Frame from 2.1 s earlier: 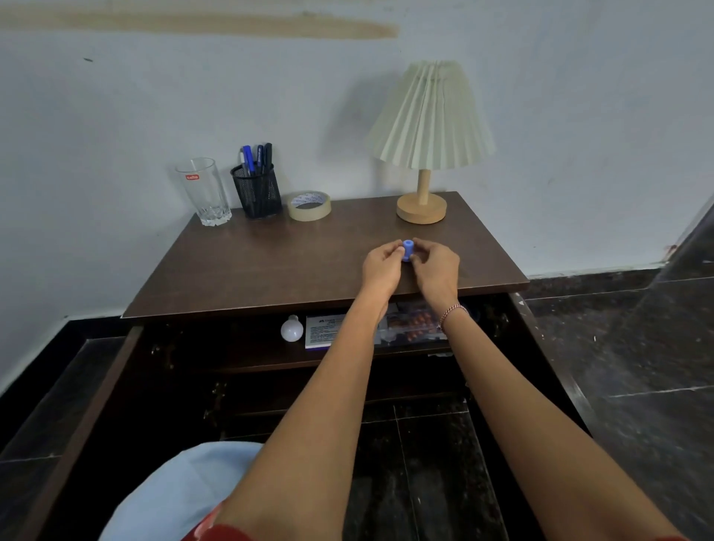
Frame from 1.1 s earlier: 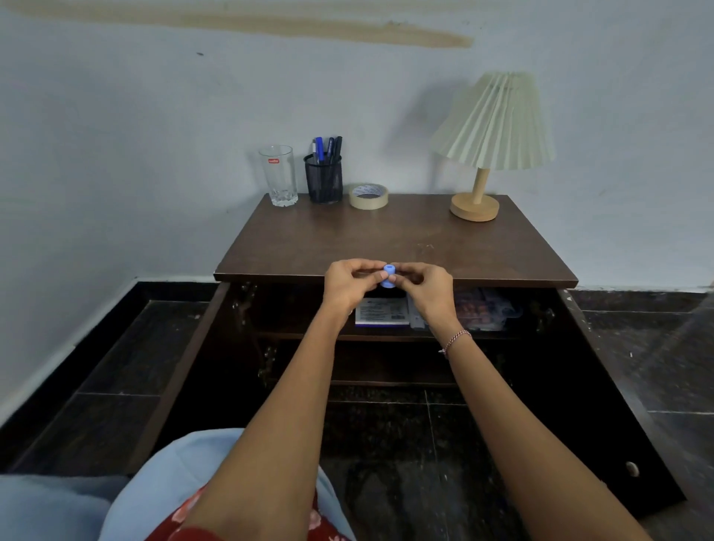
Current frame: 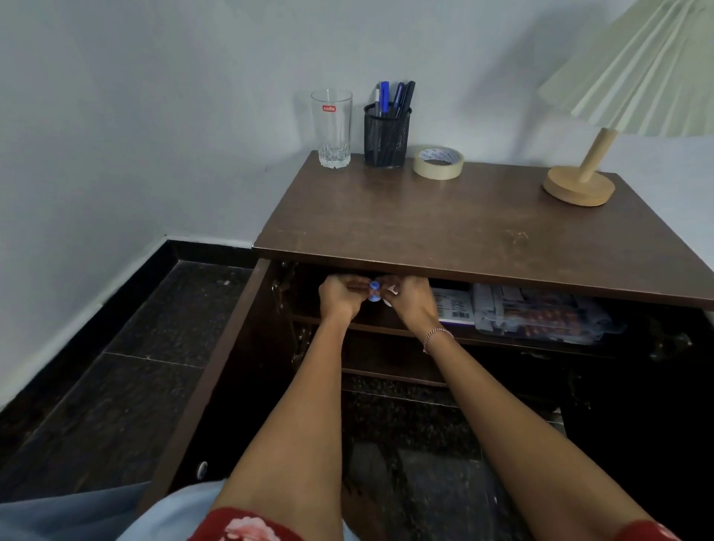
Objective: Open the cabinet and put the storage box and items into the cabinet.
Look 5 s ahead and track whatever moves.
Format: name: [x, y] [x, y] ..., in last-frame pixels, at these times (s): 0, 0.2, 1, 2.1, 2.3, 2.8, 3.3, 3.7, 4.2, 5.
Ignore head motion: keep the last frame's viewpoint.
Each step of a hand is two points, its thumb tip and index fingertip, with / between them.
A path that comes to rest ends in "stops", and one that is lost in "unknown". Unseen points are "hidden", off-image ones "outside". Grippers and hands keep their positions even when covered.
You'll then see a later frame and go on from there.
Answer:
roll of beige masking tape: [438, 163] [438, 163] [438, 163] [438, 163] [438, 163] [438, 163] [438, 163] [441, 161] [448, 151] [429, 165]
left hand: [367, 293]/[367, 285] [364, 288]/[361, 280] [367, 292]/[366, 284] [371, 297]/[372, 288] [373, 280]/[376, 271] [405, 177]/[414, 173] [430, 142]/[420, 153] [427, 146]/[425, 159] [430, 136]/[425, 143] [397, 178]/[388, 167]
right hand: [380, 289]/[383, 283] [375, 279]/[380, 282] [374, 283]/[376, 286] [390, 300]/[383, 284] [402, 287]/[391, 272] [463, 187]/[452, 177] [469, 161]/[476, 149] [468, 170]/[463, 158] [472, 154]/[477, 147] [458, 175]/[468, 167]

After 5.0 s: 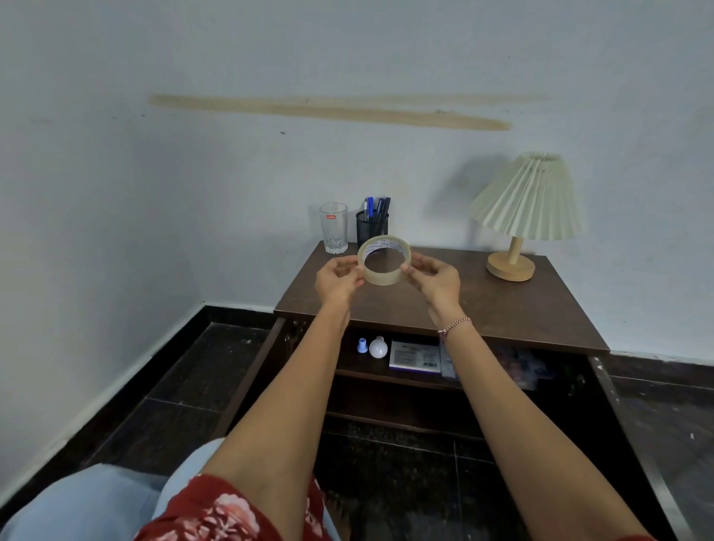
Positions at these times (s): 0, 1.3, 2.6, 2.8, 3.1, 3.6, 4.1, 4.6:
roll of beige masking tape: [384, 260] [336, 359] [336, 355] [335, 348] [336, 341] stops
left hand: [363, 268]/[357, 262] [318, 370]/[314, 364] [336, 374]/[320, 358] [339, 371]/[322, 353] [341, 363]/[324, 347] [342, 371]/[325, 346] [326, 392]/[302, 357] [297, 399]/[269, 358]
right hand: [400, 267]/[411, 260] [352, 371]/[355, 361] [333, 402]/[334, 366] [330, 393]/[335, 358] [324, 389]/[333, 349] [337, 394]/[344, 359] [353, 405]/[375, 365] [447, 429]/[477, 390]

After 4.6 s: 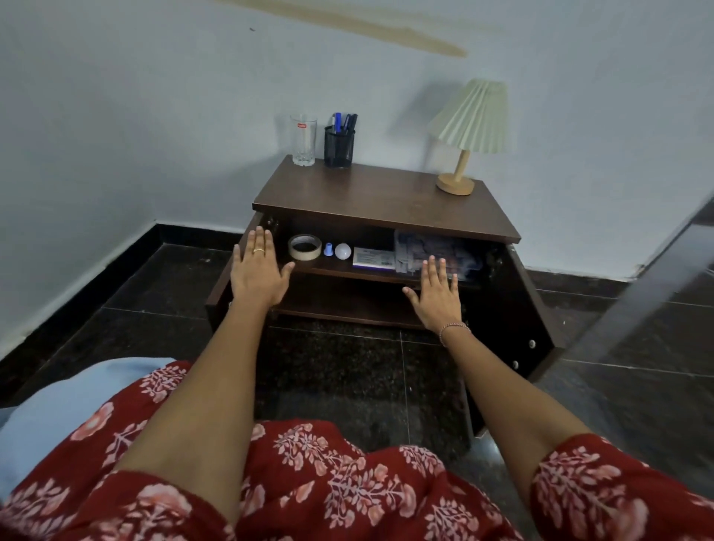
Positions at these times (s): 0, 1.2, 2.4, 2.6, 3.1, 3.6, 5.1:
brown wooden cabinet door: [226, 296] [241, 299] [295, 299] [300, 297] [305, 289] [311, 281] [309, 274]
brown wooden cabinet door: [519, 323] [498, 342] [455, 327] [457, 327] [445, 311] [443, 303] [444, 296]
left hand: [289, 257]/[262, 225] [272, 280]/[244, 244] [310, 256]/[286, 258] [320, 256]/[295, 265] [338, 246]/[337, 279] [359, 251]/[364, 272] [367, 251]/[364, 252]
right hand: [405, 286]/[428, 261] [494, 284]/[523, 267] [468, 273]/[486, 280] [464, 271]/[482, 301] [435, 268]/[425, 288] [412, 278]/[402, 287] [399, 253]/[391, 257]

